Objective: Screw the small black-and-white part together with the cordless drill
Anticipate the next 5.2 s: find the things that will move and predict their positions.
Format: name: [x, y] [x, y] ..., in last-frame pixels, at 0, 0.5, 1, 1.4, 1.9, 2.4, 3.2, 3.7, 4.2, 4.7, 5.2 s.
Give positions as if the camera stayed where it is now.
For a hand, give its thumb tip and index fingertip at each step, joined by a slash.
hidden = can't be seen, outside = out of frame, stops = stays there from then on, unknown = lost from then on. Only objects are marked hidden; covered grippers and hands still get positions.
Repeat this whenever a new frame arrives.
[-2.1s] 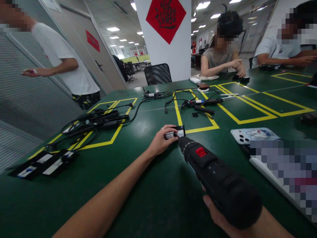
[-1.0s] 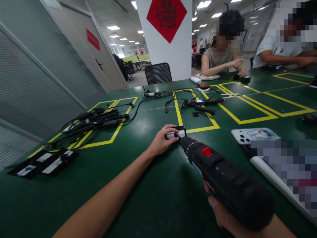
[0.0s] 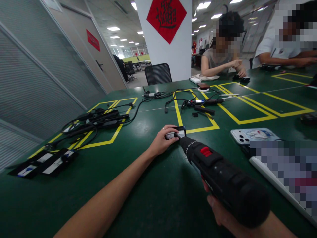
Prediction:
right hand: [215, 192]/[203, 188] [214, 192]/[203, 188] [212, 196]/[202, 192] [211, 196]/[204, 187] [212, 201]/[204, 189] [211, 202]/[206, 196] [213, 201]/[204, 187] [210, 198]/[206, 195] [209, 202]/[204, 196] [209, 198]/[207, 196] [209, 200]/[204, 192]

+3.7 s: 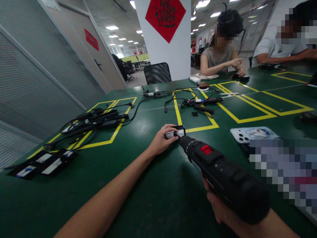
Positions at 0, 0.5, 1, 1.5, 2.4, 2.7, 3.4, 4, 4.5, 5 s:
right hand: [210, 197]/[206, 193] [209, 200]/[204, 195] [208, 197]/[206, 195] [208, 199]/[203, 191] [209, 198]/[204, 194] [214, 194]/[208, 185] [212, 191]/[209, 190] [212, 193]/[205, 187] [210, 199]/[204, 188] [206, 197]/[203, 192]

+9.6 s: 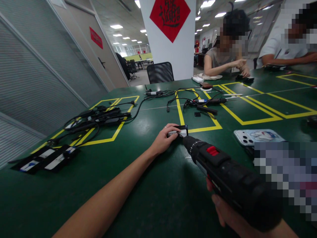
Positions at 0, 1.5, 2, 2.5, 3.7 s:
black cordless drill: [233, 180] hidden [233, 180] [227, 183] [227, 174]

